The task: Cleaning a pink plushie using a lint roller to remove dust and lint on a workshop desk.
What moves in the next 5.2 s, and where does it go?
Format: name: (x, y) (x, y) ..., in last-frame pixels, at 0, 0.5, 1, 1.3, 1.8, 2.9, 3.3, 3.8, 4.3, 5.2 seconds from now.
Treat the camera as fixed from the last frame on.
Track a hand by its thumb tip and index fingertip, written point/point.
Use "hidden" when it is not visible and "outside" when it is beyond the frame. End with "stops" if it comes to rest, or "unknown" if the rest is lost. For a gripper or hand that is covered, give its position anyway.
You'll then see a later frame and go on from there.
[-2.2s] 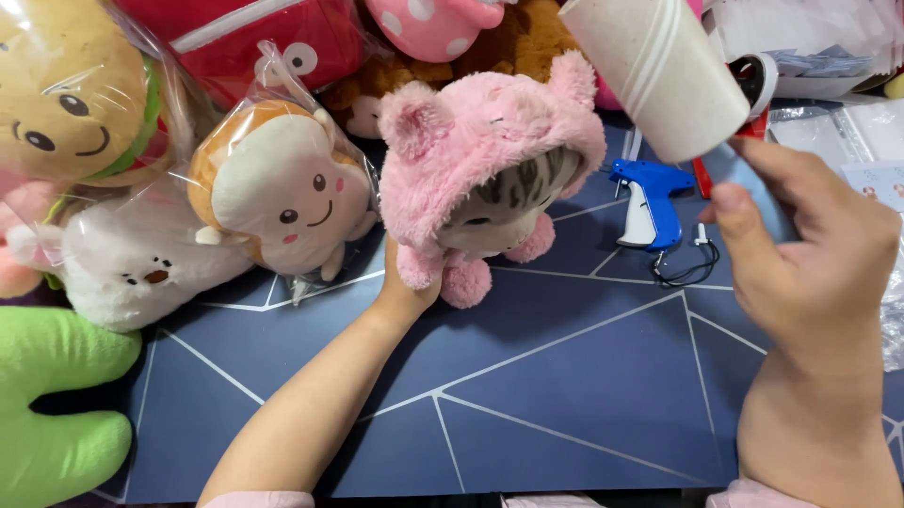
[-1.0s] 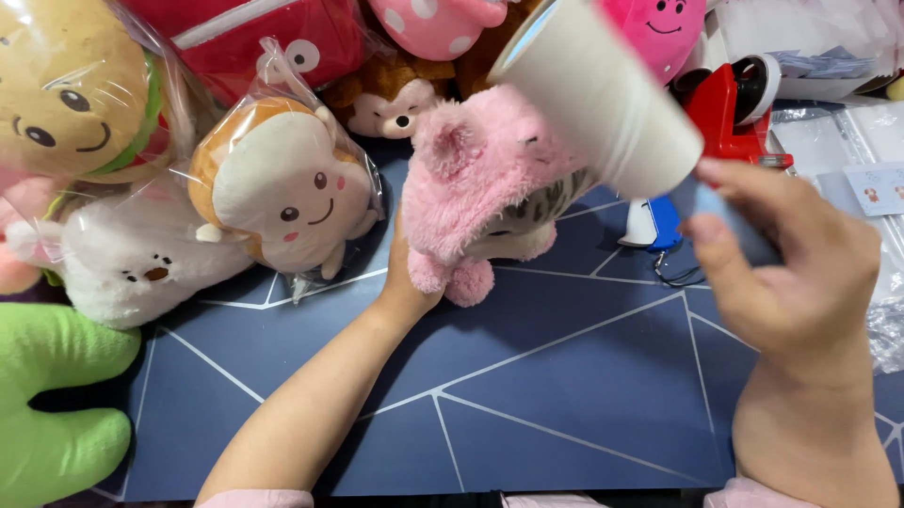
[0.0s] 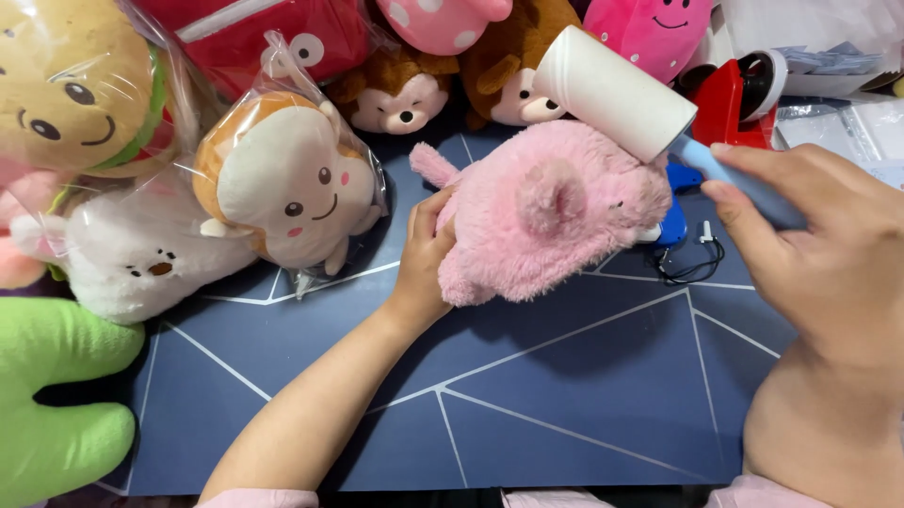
pink hooded cat plushie: (537, 209) (522, 198) (500, 178) (507, 174) (502, 172) (500, 171) (497, 167) (497, 169) (510, 195) (494, 177)
lint roller with blue handle: (650, 119) (613, 131) (597, 123) (674, 78) (621, 91) (512, 216) (498, 209) (490, 230) (594, 180) (627, 168)
left hand: (459, 216)/(462, 189) (449, 206)/(453, 187) (469, 229)/(447, 182) (484, 243)/(437, 184) (466, 218)/(437, 179) (453, 223)/(449, 189) (456, 213)/(451, 182) (458, 221)/(458, 201) (462, 217)/(462, 203) (465, 216)/(453, 195)
right hand: (713, 178)/(724, 150) (678, 196)/(683, 171) (659, 189)/(659, 161) (725, 161)/(738, 134) (666, 165)/(671, 131) (592, 252)/(577, 225) (564, 251)/(553, 217) (554, 268)/(540, 237) (630, 228)/(630, 201) (655, 213)/(656, 201)

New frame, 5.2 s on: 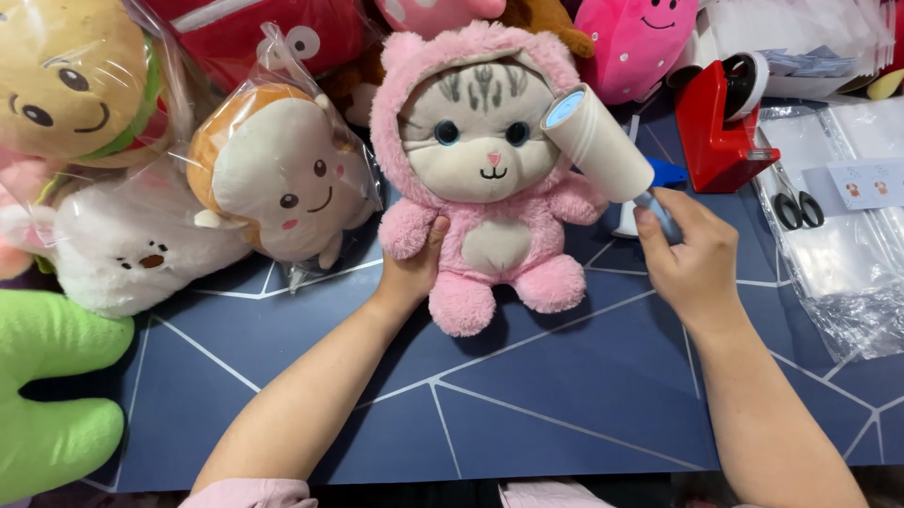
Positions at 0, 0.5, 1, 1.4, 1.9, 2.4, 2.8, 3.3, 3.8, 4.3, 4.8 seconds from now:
pink hooded cat plushie: (486, 172) (479, 171) (476, 168) (473, 168) (475, 170) (470, 166) (464, 165) (473, 169) stops
lint roller with blue handle: (614, 164) (594, 184) (565, 206) (554, 217) (565, 216) (552, 224) (526, 265) (515, 253) (502, 269) (489, 287) (497, 273)
left hand: (458, 210)/(445, 191) (450, 208)/(439, 189) (436, 203)/(434, 186) (434, 202)/(430, 187) (435, 203)/(428, 186) (431, 204)/(424, 193) (399, 212)/(429, 202) (379, 232)/(435, 186) (361, 225)/(425, 185) (368, 218)/(429, 185) (359, 224)/(423, 169)
right hand: (641, 206)/(643, 196) (615, 224)/(619, 211) (588, 236)/(592, 219) (584, 243)/(585, 229) (595, 236)/(599, 226) (587, 243)/(585, 235) (579, 279)/(574, 260) (579, 272)/(569, 259) (564, 283)/(552, 271) (551, 298)/(542, 290) (559, 283)/(549, 273)

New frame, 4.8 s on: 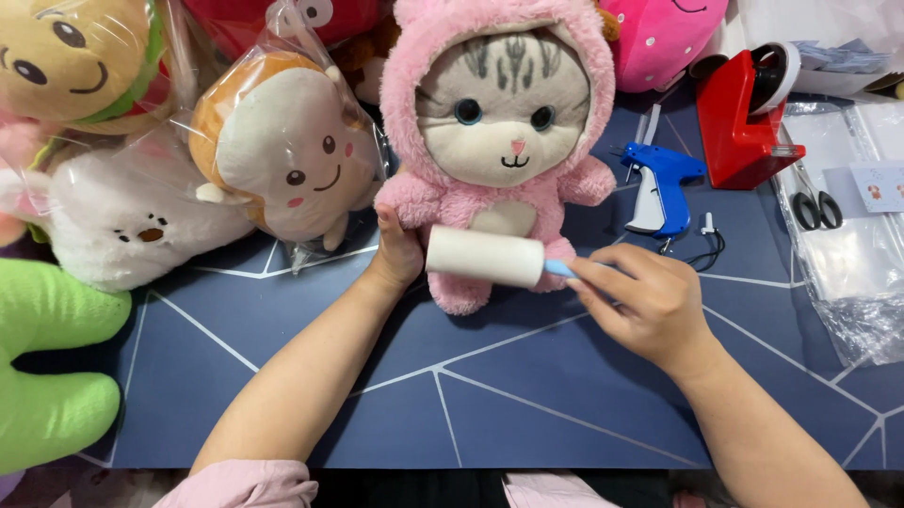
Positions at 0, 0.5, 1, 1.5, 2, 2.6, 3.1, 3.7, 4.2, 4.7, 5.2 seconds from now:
pink hooded cat plushie: (497, 147) (501, 144) (511, 148) (504, 134) (508, 143) (494, 142) (507, 150) (507, 153) (513, 150) stops
lint roller with blue handle: (511, 261) (526, 239) (536, 222) (536, 226) (520, 263) (546, 220) (540, 225) (514, 262) (511, 263) (531, 232) (522, 235)
left hand: (370, 203)/(437, 149) (378, 204)/(445, 169) (397, 195)/(450, 183) (397, 178)/(452, 179) (477, 200)/(446, 149) (446, 207)/(451, 172) (407, 189)/(451, 171) (386, 188)/(447, 192) (380, 193)/(445, 195) (484, 252)/(460, 176) (504, 257)/(491, 200)
right hand: (575, 274)/(565, 263) (586, 264)/(582, 250) (596, 257)/(591, 243) (589, 256)/(588, 241) (578, 277)/(575, 263) (594, 248)/(591, 230) (591, 258)/(595, 244) (577, 282)/(574, 270) (575, 282)/(572, 272) (585, 264)/(588, 251) (570, 268)/(570, 250)

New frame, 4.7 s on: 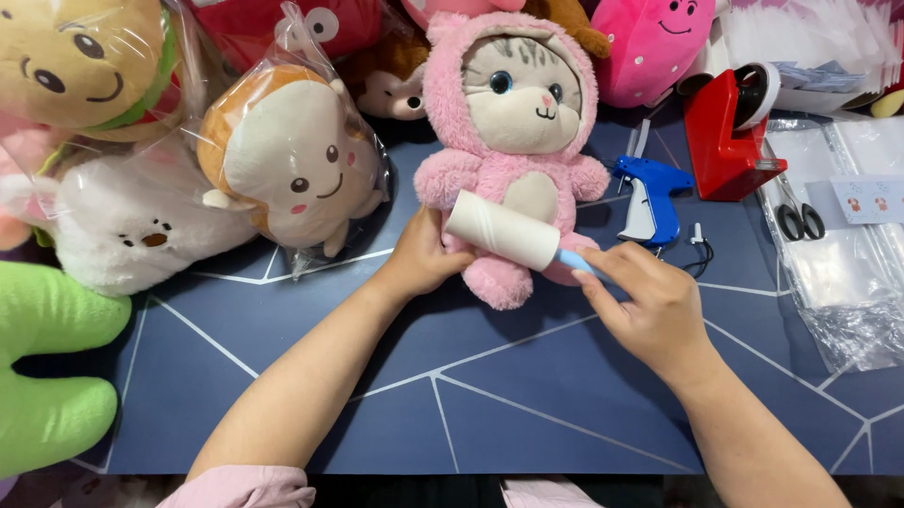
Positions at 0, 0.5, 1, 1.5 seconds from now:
lint roller with blue handle: (525, 240) (516, 242) (508, 246) (538, 214)
left hand: (480, 260)/(456, 187) (499, 264)/(486, 210) (504, 257)/(478, 194) (507, 253)/(476, 182)
right hand: (577, 270)/(580, 257) (563, 274)/(563, 257) (556, 280)/(552, 263) (582, 261)/(587, 238)

